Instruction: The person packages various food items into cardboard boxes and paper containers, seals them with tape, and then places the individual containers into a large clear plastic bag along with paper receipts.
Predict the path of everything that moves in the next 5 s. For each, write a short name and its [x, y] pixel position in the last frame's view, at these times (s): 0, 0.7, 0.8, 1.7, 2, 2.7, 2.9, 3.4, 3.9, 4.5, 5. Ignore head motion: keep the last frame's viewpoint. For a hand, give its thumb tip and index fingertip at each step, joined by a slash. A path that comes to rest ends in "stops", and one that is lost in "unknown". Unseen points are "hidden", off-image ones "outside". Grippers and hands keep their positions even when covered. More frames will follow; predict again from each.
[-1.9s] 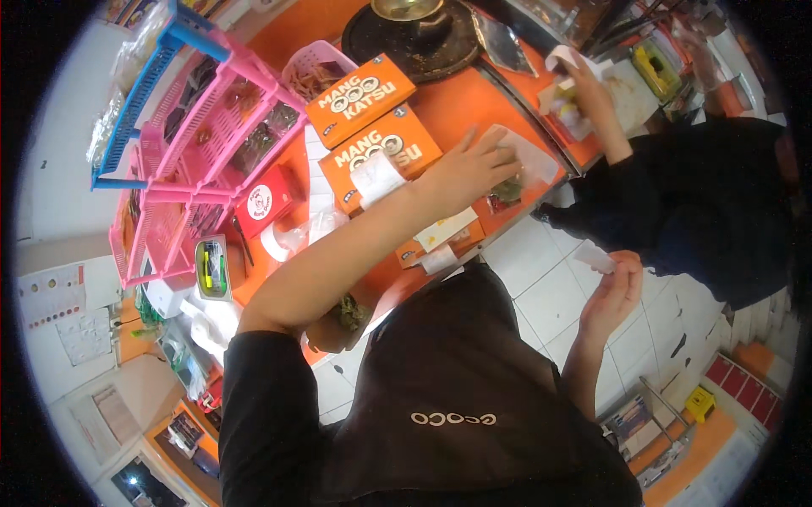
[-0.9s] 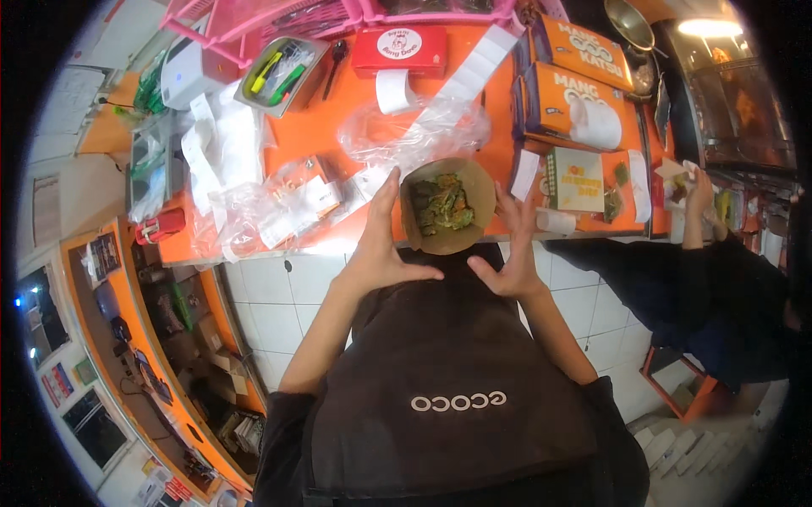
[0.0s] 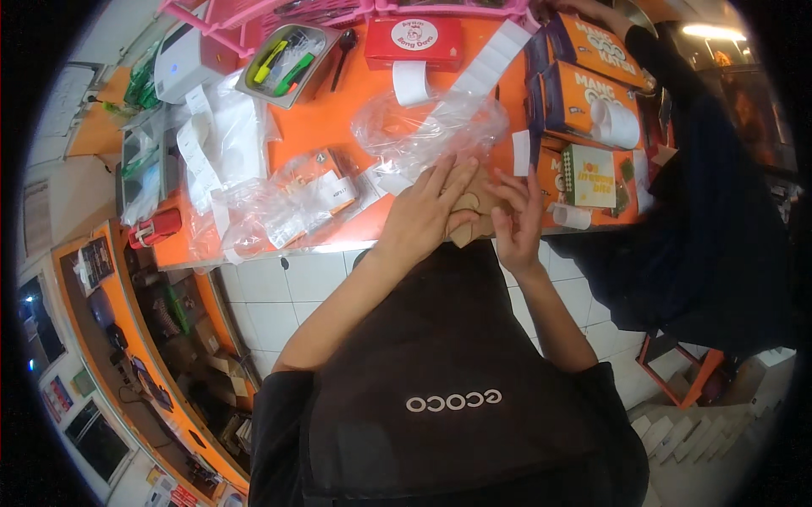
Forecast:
brown paper food box: [471, 207] [479, 196] [481, 195] [467, 195] [466, 195] [460, 196] [461, 197] [468, 200] [465, 202] [474, 217] [445, 208]
small white sticker label: [520, 152] [516, 154] [515, 153] [493, 147] [486, 146] [488, 151] [501, 154] [473, 200] [468, 203] [474, 240] [447, 209]
left hand: [477, 219]/[473, 160] [466, 215]/[462, 183] [470, 215]/[467, 183] [464, 207]/[458, 191] [466, 209]/[459, 190] [461, 205]/[458, 200] [454, 205]/[444, 192] [453, 204]/[439, 189] [452, 200]/[430, 181] [445, 245]/[428, 214] [421, 217]/[403, 201]
right hand: [491, 215]/[519, 172] [484, 208]/[522, 170] [485, 204]/[522, 167] [477, 196]/[505, 158] [479, 195]/[500, 157] [484, 192]/[486, 165] [487, 183]/[499, 159] [474, 200]/[493, 184] [464, 204]/[491, 168] [486, 235]/[510, 185] [464, 211]/[485, 172]

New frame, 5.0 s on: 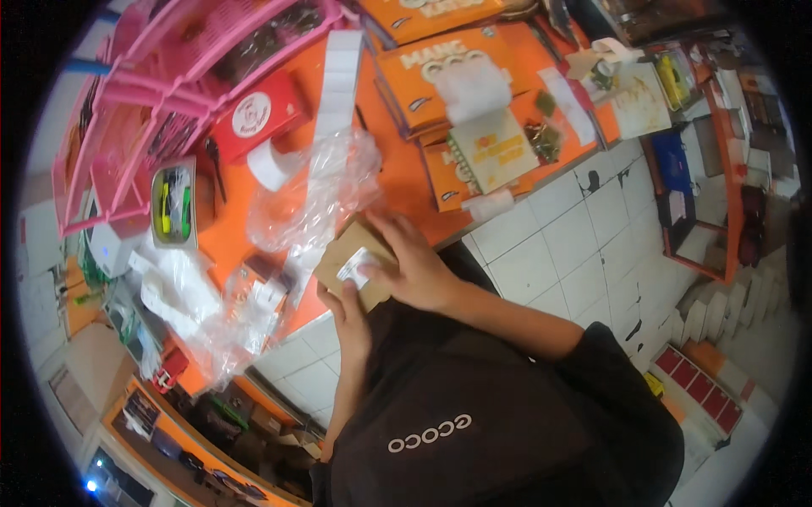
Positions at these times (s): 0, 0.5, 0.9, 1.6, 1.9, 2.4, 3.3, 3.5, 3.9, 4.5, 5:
short white paper receipt: [567, 105] [563, 93] [563, 104] [261, 291] [312, 283] [339, 286] [333, 281] [333, 282] [333, 282] [344, 249] [316, 230]
black pen: [362, 120] [362, 120] [377, 115] [395, 109] [399, 107] [409, 109] [361, 293] [363, 278] [372, 293] [401, 153] [401, 153]
left hand: [345, 282]/[329, 269] [305, 298]/[277, 291] [316, 308]/[279, 306] [285, 325]/[258, 303] [325, 318]/[317, 297] [339, 300]/[339, 279] [343, 298]/[308, 264] [343, 298]/[310, 264] [344, 297]/[311, 264] [345, 252]/[323, 235] [329, 260]/[300, 241]
right hand: [368, 269]/[368, 220] [581, 118]/[582, 109] [576, 123]/[585, 115] [374, 135]/[375, 115] [384, 134]/[384, 97] [382, 149]/[398, 97] [343, 308]/[353, 312] [340, 295]/[353, 300] [346, 314]/[354, 318] [394, 190]/[395, 174] [373, 179]/[364, 160]

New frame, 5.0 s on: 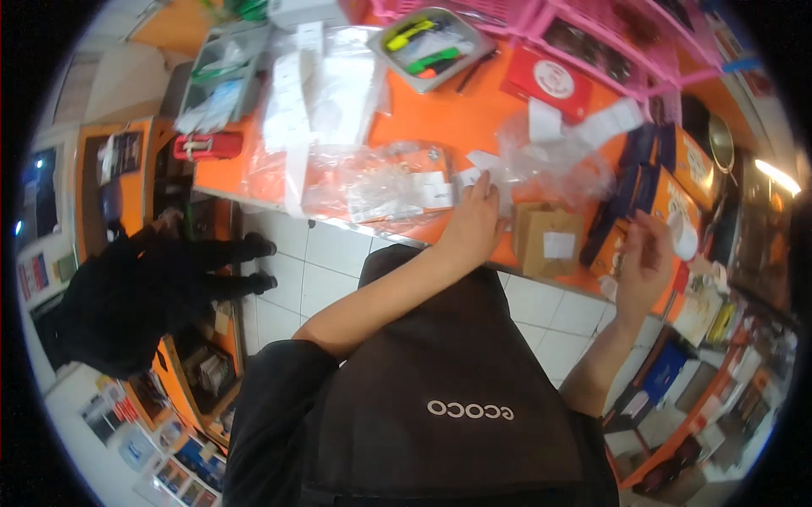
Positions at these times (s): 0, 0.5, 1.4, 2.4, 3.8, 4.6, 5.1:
large clear plastic bag: hidden [289, 106] [281, 93] [254, 144] [441, 387] [439, 357] [419, 341]
long white receipt strip: [292, 127] [299, 130] [272, 109] stops
left hand: [500, 219]/[497, 185] [303, 163]/[280, 146] [322, 152]/[322, 132] [243, 161]/[256, 137] [406, 344]/[402, 348] [373, 345]/[380, 343] [366, 314]/[363, 284]
right hand: [632, 228]/[637, 214] [322, 145]/[320, 139] [294, 111]/[301, 110] [471, 94]/[473, 90] [456, 346]/[459, 328] [476, 368]/[473, 359] [534, 286]/[560, 272]

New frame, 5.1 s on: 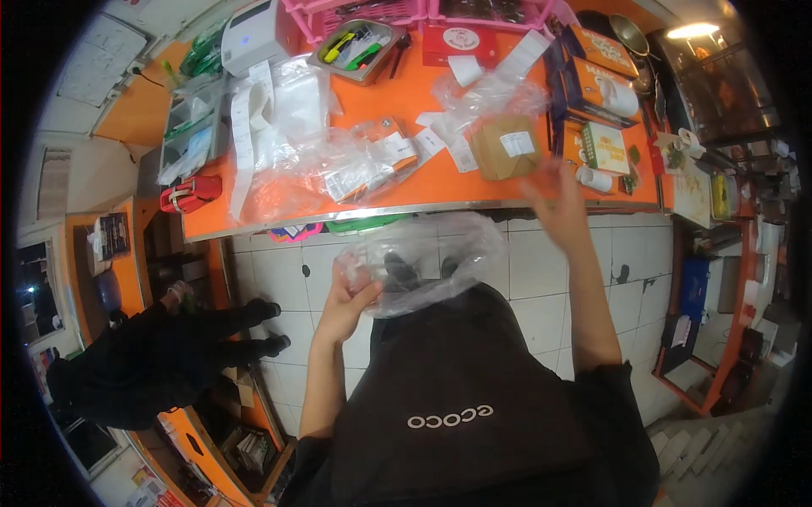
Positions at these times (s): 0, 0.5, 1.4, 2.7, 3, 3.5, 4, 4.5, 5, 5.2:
brown paper food box: [509, 148] [453, 212] [467, 207] [505, 168] [505, 168] [505, 168] [505, 168] [505, 168] [505, 168] [513, 147]
brown paper food box: hidden [496, 147] [496, 147] [453, 181] [457, 170] stops
small white sticker label: [516, 143] [480, 199] [473, 201] hidden hidden [512, 144] stops
large clear plastic bag: [425, 262] [401, 231] [439, 207] [474, 183] [473, 168] [476, 162] [479, 161] [484, 151] [481, 130] [475, 131]
green sauce packets: [628, 181] [628, 181] [628, 181] [628, 181] [628, 181] [635, 175] [633, 172] [463, 128] stops
left hand: [370, 279]/[360, 254] [375, 225]/[375, 187] [386, 208]/[392, 191] [410, 188]/[418, 148] [413, 183]/[420, 140] [408, 171]/[407, 127] [411, 169]/[404, 122] [424, 162]/[419, 115] [415, 146]/[405, 99] [394, 136]/[382, 95]
right hand: [516, 191]/[534, 171] [453, 225]/[468, 175] [461, 182]/[467, 159] [432, 181]/[460, 151] [452, 169]/[475, 143] [631, 177]/[653, 159] [632, 171]/[636, 164] [484, 170]/[476, 152] [563, 145]/[580, 116] [580, 137]/[578, 113]

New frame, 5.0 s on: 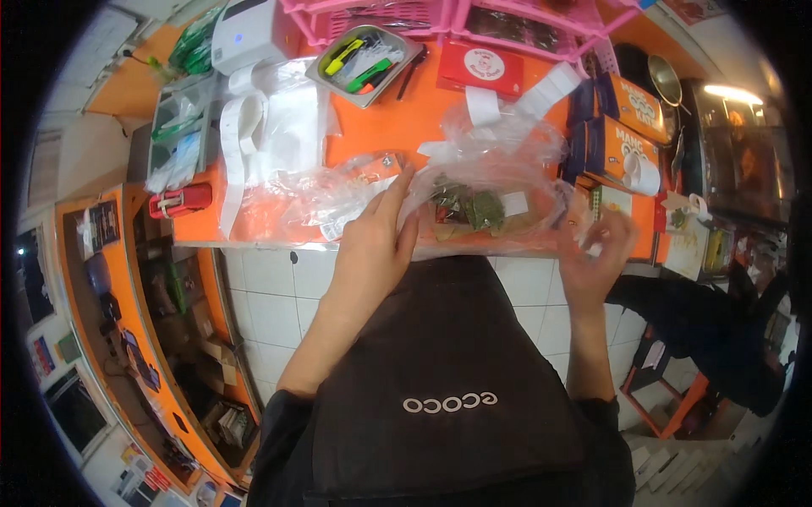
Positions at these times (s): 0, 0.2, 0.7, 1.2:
large clear plastic bag: [486, 207] [479, 212] [501, 231] [482, 220]
green sauce packets: [464, 205] [463, 208] [465, 235] hidden
left hand: [413, 219]/[408, 167] [391, 216]/[382, 167] [444, 251]/[439, 183] [495, 253]/[479, 167]
right hand: [567, 224]/[594, 198] [587, 218]/[592, 192] [603, 226]/[595, 194] [525, 239]/[535, 172]

